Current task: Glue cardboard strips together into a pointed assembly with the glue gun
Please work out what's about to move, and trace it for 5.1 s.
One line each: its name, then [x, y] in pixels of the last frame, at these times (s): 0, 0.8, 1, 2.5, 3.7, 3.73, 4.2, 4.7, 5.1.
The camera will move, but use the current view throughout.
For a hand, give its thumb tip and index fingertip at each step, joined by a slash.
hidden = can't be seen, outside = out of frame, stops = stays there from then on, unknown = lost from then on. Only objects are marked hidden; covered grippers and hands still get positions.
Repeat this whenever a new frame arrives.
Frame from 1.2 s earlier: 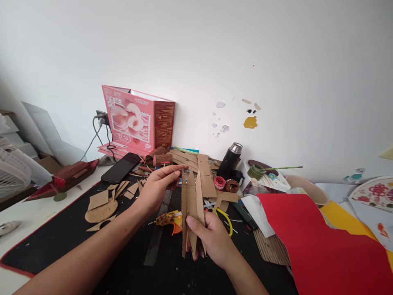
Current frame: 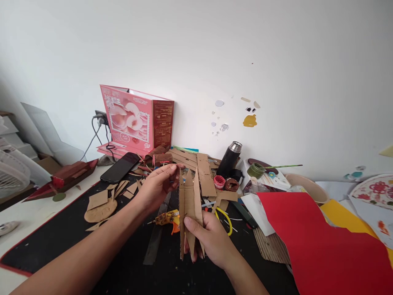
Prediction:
pointed cardboard strip assembly: [190, 211] [190, 213] [192, 212] [189, 205] [188, 216] [187, 215] [186, 205] [191, 201] [190, 204]
left hand: [179, 166]/[182, 169] [181, 168]/[182, 173] [180, 165]/[184, 171] [183, 174]/[195, 178] [191, 183]/[196, 185] [191, 183]/[196, 185] [192, 181]/[190, 183] [192, 182]/[197, 181] [194, 186]/[197, 187]
right hand: [184, 215]/[181, 229] [183, 216]/[182, 230] [185, 215]/[183, 228] [193, 208]/[182, 226] [189, 215]/[175, 236] [189, 215]/[174, 236] [185, 214]/[179, 215] [187, 211]/[181, 216] [187, 211]/[181, 216]

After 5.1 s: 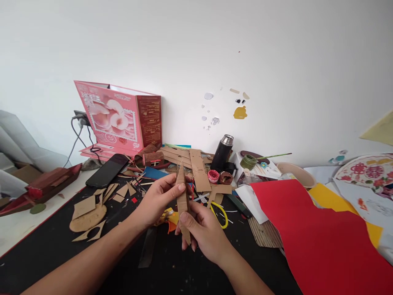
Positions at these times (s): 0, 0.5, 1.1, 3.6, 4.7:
pointed cardboard strip assembly: [183, 202] [179, 198] [175, 195] [185, 195] [173, 195]
left hand: [185, 184]/[190, 184] [181, 176]/[185, 176] [177, 170]/[180, 171] [145, 165]/[161, 182] [177, 170]/[187, 183]
right hand: [180, 210]/[175, 215] [181, 212]/[173, 220] [183, 209]/[177, 227] [175, 211]/[175, 217] [174, 217]/[178, 218]

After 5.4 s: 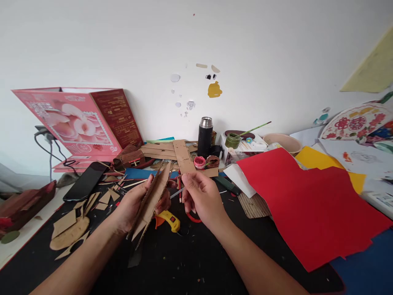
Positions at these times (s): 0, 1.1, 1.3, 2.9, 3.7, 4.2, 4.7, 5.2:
pointed cardboard strip assembly: [151, 203] [163, 208] [155, 179] hidden [148, 203] [140, 173] [149, 176] [151, 174]
yellow hot glue gun: [165, 217] [165, 217] [165, 217] [172, 178] [185, 172] [186, 171] [171, 196] [175, 190]
left hand: [159, 174]/[164, 194] [176, 209]/[181, 192] [166, 186]/[164, 175] unknown
right hand: [181, 172]/[181, 181] [169, 184]/[177, 188] [171, 183]/[174, 186] [172, 183]/[178, 190] [178, 178]/[180, 186] [189, 172]/[180, 186] [167, 203]/[164, 216] [172, 194]/[166, 211]

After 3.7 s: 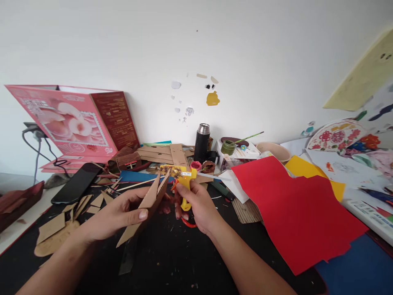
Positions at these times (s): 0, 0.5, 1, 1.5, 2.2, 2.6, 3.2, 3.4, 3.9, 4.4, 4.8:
pointed cardboard strip assembly: [146, 206] [138, 176] [145, 180] [148, 177] [147, 178] [137, 174] stops
yellow hot glue gun: [183, 177] [181, 176] [166, 201] [170, 196] [176, 188] [184, 179] stops
left hand: [152, 211]/[169, 201] [149, 178]/[146, 167] [153, 186]/[152, 173] [151, 189]/[154, 173] [154, 185]/[152, 173] [143, 177]/[140, 165] [140, 177]/[139, 162] stops
right hand: [177, 182]/[177, 190] [187, 177]/[177, 191] [167, 207]/[161, 220] [171, 198]/[163, 215] [179, 187]/[171, 206] [183, 179]/[184, 206] [183, 178]/[187, 209] stops

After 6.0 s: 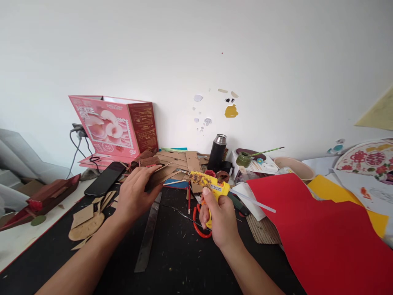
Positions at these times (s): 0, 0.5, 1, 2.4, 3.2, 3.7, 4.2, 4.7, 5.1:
right hand: [203, 184]/[203, 212] [203, 184]/[204, 212] [203, 184]/[204, 212] [205, 185]/[205, 215] [203, 185]/[207, 220] stops

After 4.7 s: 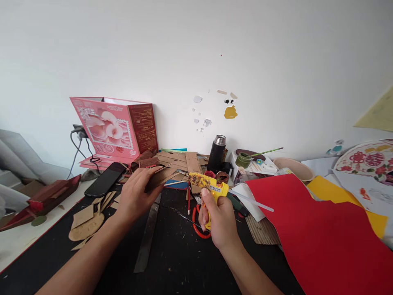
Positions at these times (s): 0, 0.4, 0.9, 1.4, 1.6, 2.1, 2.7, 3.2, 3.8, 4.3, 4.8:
right hand: [202, 186]/[207, 221] [202, 186]/[206, 221] [202, 186]/[206, 221] [203, 186]/[206, 221] [203, 186]/[206, 221] [199, 188]/[198, 212] [201, 185]/[197, 206] [202, 186]/[199, 208] [202, 186]/[199, 208] [203, 186]/[201, 210] [201, 186]/[200, 211]

